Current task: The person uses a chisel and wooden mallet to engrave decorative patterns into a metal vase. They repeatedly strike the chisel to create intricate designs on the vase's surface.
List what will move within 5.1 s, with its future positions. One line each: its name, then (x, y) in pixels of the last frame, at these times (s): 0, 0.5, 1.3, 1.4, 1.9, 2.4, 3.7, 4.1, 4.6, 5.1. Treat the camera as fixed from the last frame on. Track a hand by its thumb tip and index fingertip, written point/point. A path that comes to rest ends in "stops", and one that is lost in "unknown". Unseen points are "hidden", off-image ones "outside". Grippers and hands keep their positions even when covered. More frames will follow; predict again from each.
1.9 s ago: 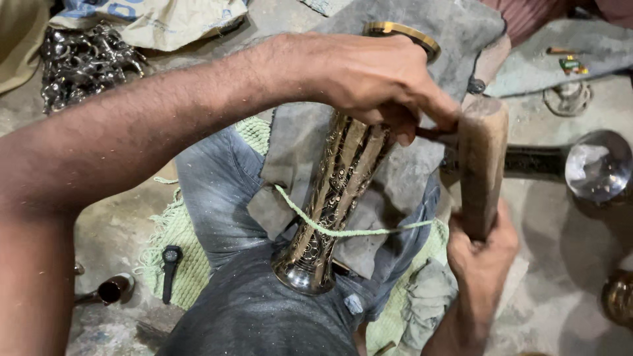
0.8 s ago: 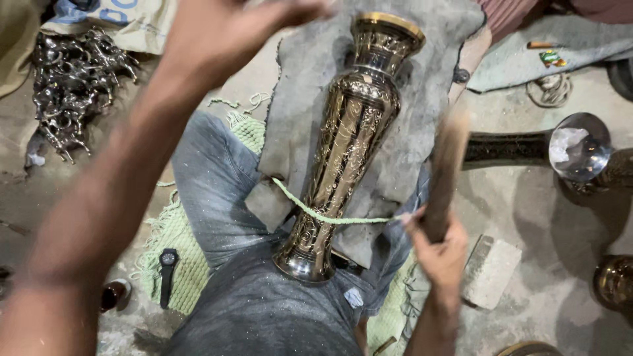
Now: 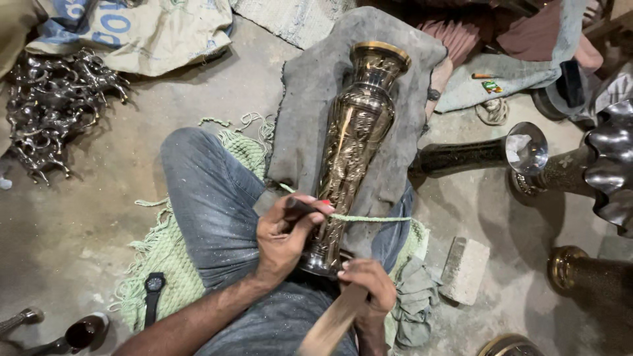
engraved metal vase with gold rim: (352, 158) (365, 168) (343, 175) stops
dark steel chisel: (307, 208) (285, 167) (373, 112) (373, 115) (374, 109) (367, 112) (362, 118) (365, 119) (366, 128) (369, 117)
wooden mallet stick: (334, 321) (468, 316) (435, 182) (444, 167) (482, 116) (432, 133) (401, 120) (432, 122) (396, 119) (450, 132)
left hand: (315, 215)/(310, 199) (299, 176)/(297, 158) (362, 129)/(387, 95) (351, 128)/(384, 95) (353, 129)/(376, 93) (366, 126)/(370, 95) (356, 129)/(363, 110) (361, 133)/(367, 106) (353, 133)/(368, 117) (369, 131)/(376, 106)
right hand: (337, 277)/(343, 270) (378, 284)/(388, 275) (447, 235)/(453, 218) (458, 223)/(459, 208) (490, 194)/(492, 171) (476, 176)/(479, 144) (477, 166)/(477, 142) (474, 166)/(476, 137) (472, 161)/(468, 133) (473, 170)/(474, 144)

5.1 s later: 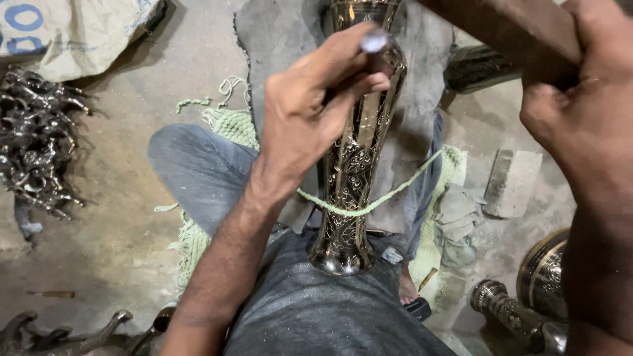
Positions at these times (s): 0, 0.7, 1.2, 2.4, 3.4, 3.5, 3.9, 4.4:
dark steel chisel: (372, 55) (371, 62) (317, 28) (374, 50) (372, 69) (374, 65) (372, 69) (375, 70)
wooden mallet stick: (504, 30) (442, 29) (504, 39) (525, 51) (492, 50) (582, 42) (503, 54) (597, 70)
left hand: (377, 75)/(378, 36) (357, 76)/(375, 42) (346, 52)/(343, 31) (368, 71)/(375, 28) (372, 87)/(369, 68) (385, 87)/(374, 37) (364, 81)/(375, 53) (375, 97)/(371, 52)
right hand: (547, 82)/(549, 41) (545, 81)/(545, 61) (523, 100)/(526, 88) (538, 117)/(558, 89) (545, 107)/(560, 67) (546, 107)/(561, 66) (544, 108)/(561, 66) (550, 110)/(567, 69)

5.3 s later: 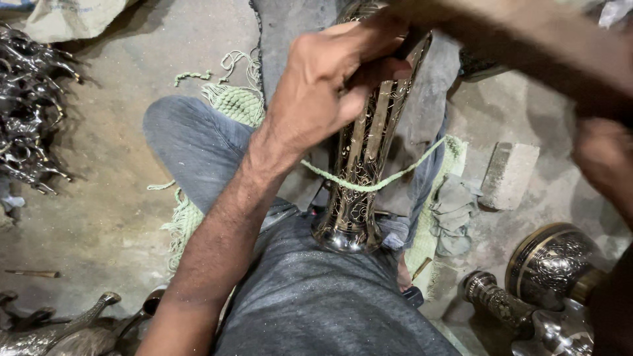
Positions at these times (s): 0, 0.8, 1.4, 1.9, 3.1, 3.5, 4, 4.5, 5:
engraved metal vase with gold rim: (371, 117) (371, 117) (371, 117) (385, 72) (381, 69) (373, 71) (370, 77) (346, 70) (352, 68)
dark steel chisel: (408, 44) (411, 36) (322, 8) (295, 146) (295, 160) (306, 167) (255, 176) (277, 178) (280, 181)
wooden mallet stick: (524, 49) (571, 34) outside (402, 208) (472, 211) (456, 180) (448, 179) (425, 236) (425, 236)
left hand: (362, 73)/(408, 19) (407, 66)/(404, 12) (332, 32)/outside (312, 149)/(293, 138) (315, 159)/(294, 147) (326, 168)/(308, 156) (273, 167)/(266, 164) (324, 218)/(290, 180) (329, 203)/(292, 174)
right hand: (568, 96)/(596, 53) (560, 99)/(585, 58) (563, 122)/(570, 92) (390, 226)/(414, 199) (391, 210)/(411, 203) (387, 210)/(405, 193) (434, 187)/(439, 187) outside outside

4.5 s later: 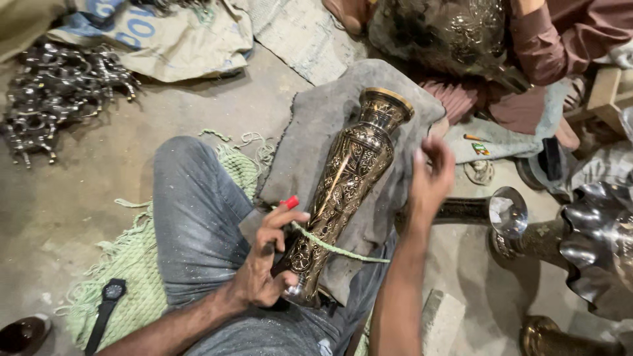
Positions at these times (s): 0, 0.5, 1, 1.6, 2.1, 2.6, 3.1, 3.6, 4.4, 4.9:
engraved metal vase with gold rim: (344, 193) (341, 197) (355, 202) (354, 214) (361, 209) (378, 193) (363, 203) (363, 203) (354, 207) (343, 203)
dark steel chisel: (275, 237) (274, 241) (260, 239) (272, 246) (288, 239) (292, 226) (273, 227) (278, 148) (273, 215) (271, 211)
light green rope: (336, 249) (336, 249) (336, 249) (342, 256) (322, 273) (327, 263) (322, 246) (327, 201) (320, 219) (320, 219)
left hand: (296, 277)/(281, 244) (301, 271)/(284, 241) (286, 268)/(272, 236) (278, 302)/(283, 242) (277, 303)/(297, 236) (291, 284)/(305, 224) (283, 246)/(278, 228) (284, 160)/(283, 153) (283, 221)/(287, 207) (277, 232)/(280, 208)
right hand: (414, 153)/(431, 140) (400, 128)/(407, 109) (421, 220)/(434, 209) (390, 282)/(395, 275) (322, 318)/(336, 304) (340, 300)/(348, 298) (357, 262)/(365, 257) (387, 243)/(383, 230) (303, 311)/(312, 318) (368, 336)/(370, 327)

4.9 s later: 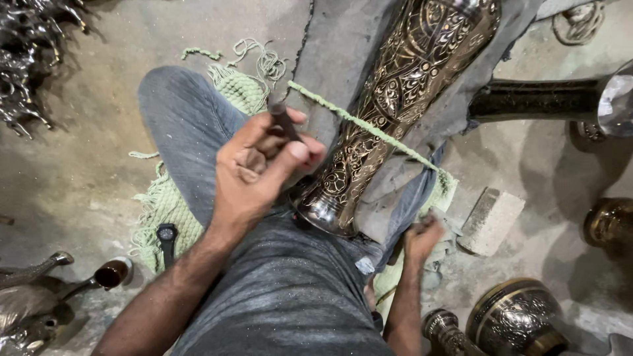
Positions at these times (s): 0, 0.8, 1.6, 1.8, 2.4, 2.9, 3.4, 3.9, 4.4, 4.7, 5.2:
dark steel chisel: (286, 124) (326, 167) (323, 170) (314, 170) (301, 156) (368, 164) (375, 168) (401, 187) (403, 190) (405, 198) (426, 122)
wooden mallet stick: hidden (507, 188) (443, 150) (442, 154) (412, 142) (448, 148) (479, 165) (446, 152) (431, 194) (504, 221) (483, 208)
left hand: (299, 150)/(297, 116) (325, 183)/(332, 148) (326, 189)/(327, 161) (326, 184)/(323, 158) (319, 174)/(322, 147) (352, 182)/(377, 147) (360, 190)/(385, 148) (391, 196)/(428, 173) (381, 196)/(424, 178) (381, 205)/(425, 186) (413, 143)/(448, 119)
right hand: (418, 218)/(420, 210) (487, 236)/(494, 222) (502, 184)/(500, 159) (498, 186)/(492, 167) (481, 180)/(477, 166) (493, 201)/(498, 179) (491, 214)/(497, 193) (448, 204)/(460, 201) (432, 218)/(440, 216) (438, 227)/(442, 232) (423, 236)/(428, 235)

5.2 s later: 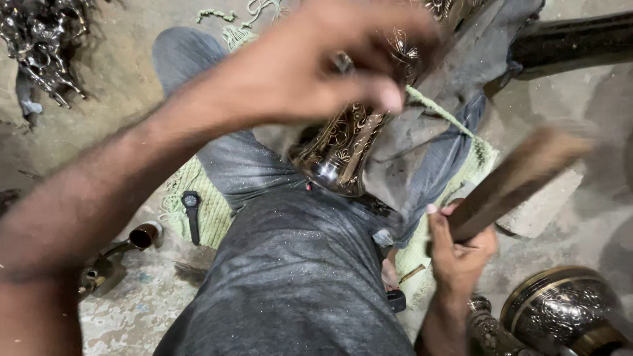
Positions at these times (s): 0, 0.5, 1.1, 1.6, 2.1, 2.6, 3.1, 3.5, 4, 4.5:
engraved metal vase with gold rim: (401, 47) (410, 28) (399, 22) (396, 9) (403, 21) (389, 13) (356, 19) stops
dark steel chisel: (415, 64) (307, 68) (273, 57) (284, 70) (269, 62) (277, 63) (331, 83) (355, 82) (353, 71) (356, 70)
wooden mallet stick: (514, 183) (354, 239) (389, 211) (462, 153) (458, 164) (449, 138) (551, 64) (509, 29) (592, 12) (487, 49)
left hand: (402, 93)/(442, 58) (333, 87)/(311, 56) (295, 72)/(275, 47) (303, 86)/(283, 58) (294, 74)/(267, 45) (307, 83)/(289, 52) (337, 111)/(331, 57) (345, 106)/(354, 64) (344, 89)/(348, 53) (356, 96)/(352, 52)
right hand: (436, 212)/(442, 210) (367, 194)/(377, 192) (345, 199)/(366, 181) (347, 188)/(378, 170) (355, 187)/(384, 175) (356, 187)/(382, 167) (445, 139)/(462, 129) (502, 111)/(527, 75) (542, 85)/(554, 63) (541, 100)/(548, 77)

